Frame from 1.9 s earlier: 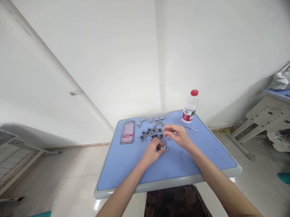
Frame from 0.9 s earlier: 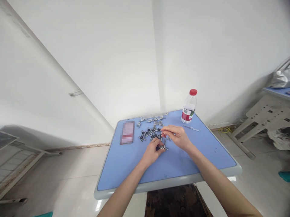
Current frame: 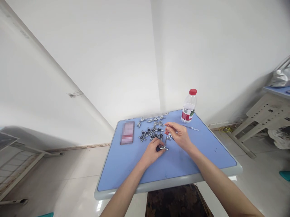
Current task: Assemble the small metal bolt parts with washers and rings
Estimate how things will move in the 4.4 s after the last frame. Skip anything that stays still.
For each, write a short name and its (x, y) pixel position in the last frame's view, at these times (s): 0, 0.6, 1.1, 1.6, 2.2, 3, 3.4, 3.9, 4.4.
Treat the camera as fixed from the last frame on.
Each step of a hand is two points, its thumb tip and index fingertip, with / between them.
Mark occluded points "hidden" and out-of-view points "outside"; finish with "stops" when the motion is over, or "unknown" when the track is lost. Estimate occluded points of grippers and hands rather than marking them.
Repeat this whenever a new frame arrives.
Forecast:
right hand: (168, 127)/(165, 127) (166, 133)/(159, 132) (163, 133)/(160, 134) (164, 133)/(161, 133) (165, 134)/(160, 133) (164, 132)/(163, 131) (169, 127)/(169, 126) (166, 130)/(165, 129) (164, 134)/(160, 134)

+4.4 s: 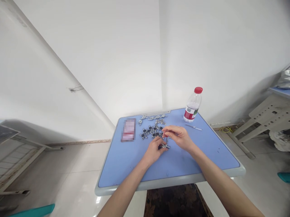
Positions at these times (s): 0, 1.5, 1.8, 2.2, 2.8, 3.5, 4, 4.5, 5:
right hand: (167, 132)/(162, 132) (167, 134)/(162, 133) (166, 135)/(161, 134) (164, 135)/(160, 136) (162, 135)/(160, 134) (165, 134)/(162, 135) (172, 127)/(169, 126) (169, 129)/(165, 128) (169, 129)/(166, 129)

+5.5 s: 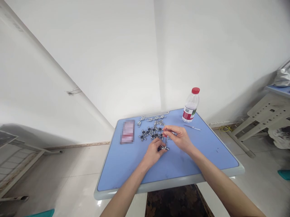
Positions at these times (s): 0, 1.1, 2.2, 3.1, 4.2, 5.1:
small red-handled screwdriver: (166, 137) (166, 139) (171, 133) (162, 140) (161, 140) (157, 143)
right hand: (165, 132)/(163, 133) (164, 131)/(162, 132) (175, 121)/(174, 120) (163, 136)/(160, 135) (163, 137)/(159, 136) (158, 142)/(154, 145)

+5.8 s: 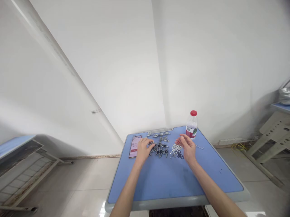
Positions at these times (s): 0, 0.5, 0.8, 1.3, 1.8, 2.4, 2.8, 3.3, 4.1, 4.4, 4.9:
small red-handled screwdriver: (175, 145) (177, 146) (178, 144) (180, 144) (180, 144) (181, 143) (182, 142) (185, 146) hidden hidden hidden
black and silver bolt fitting: (152, 143) (154, 138) stops
black and silver bolt fitting: (165, 152) (165, 152) (165, 152) (168, 155) (167, 164) (166, 171) stops
left hand: (155, 145)/(155, 143) (154, 139)/(155, 138) (154, 139)/(155, 136) (168, 157)/(171, 152) (170, 165)/(169, 163) (165, 173)/(170, 169) (169, 175)/(169, 169) (160, 157)/(161, 155) (156, 149)/(158, 148) (154, 148)/(156, 147) (154, 148)/(156, 147)
right hand: (182, 137)/(180, 136) (182, 137)/(180, 135) (183, 136)/(182, 135) (183, 136)/(182, 135) (184, 135)/(183, 134) (184, 135)/(183, 135) (185, 135)/(184, 134) (186, 135)/(184, 134) (173, 141)/(171, 142) (169, 140)/(168, 141) (170, 144)/(170, 146)

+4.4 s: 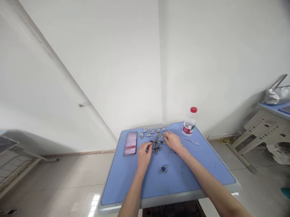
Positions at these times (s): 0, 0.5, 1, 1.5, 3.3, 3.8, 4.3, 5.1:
small silver metal insert: (162, 136) (164, 140) (165, 168) (164, 169) stops
small black ring: hidden hidden hidden hidden (179, 148) (169, 165) (167, 165) (164, 168)
left hand: (151, 145)/(153, 144) (150, 145)/(153, 144) (152, 147)/(154, 146) (152, 148)/(155, 147) (151, 146)/(154, 145) (154, 150)/(157, 148) (162, 163)/(164, 166) (161, 172)/(164, 167)
right hand: (165, 137)/(165, 137) (167, 141)/(167, 143) (170, 167)/(169, 170) (170, 166)/(170, 166) (179, 147)/(179, 150) (171, 163)/(170, 165) (170, 165)/(167, 169) (167, 167)/(166, 171)

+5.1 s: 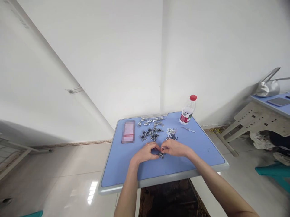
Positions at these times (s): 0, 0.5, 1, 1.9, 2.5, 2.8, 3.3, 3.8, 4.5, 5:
small red-handled screwdriver: hidden hidden (176, 128) (182, 131) (182, 132) (182, 132) (183, 132) (182, 131) (184, 130) hidden
left hand: (158, 157)/(161, 152) (161, 157)/(162, 153) (162, 155)/(163, 153) (159, 154)/(163, 152) (159, 154)/(162, 152) (160, 154)/(162, 152) (160, 153)/(162, 152) (160, 152)/(162, 151) (150, 136)/(150, 138) (147, 134)/(146, 139)
right hand: (164, 152)/(163, 155) (166, 138)/(165, 141) (176, 120)/(172, 125) (181, 120)/(176, 124) (181, 120)/(177, 124) (181, 120)/(177, 124) (181, 120)/(177, 124) (181, 120)/(177, 124) (184, 119)/(178, 123) (177, 128)/(175, 127)

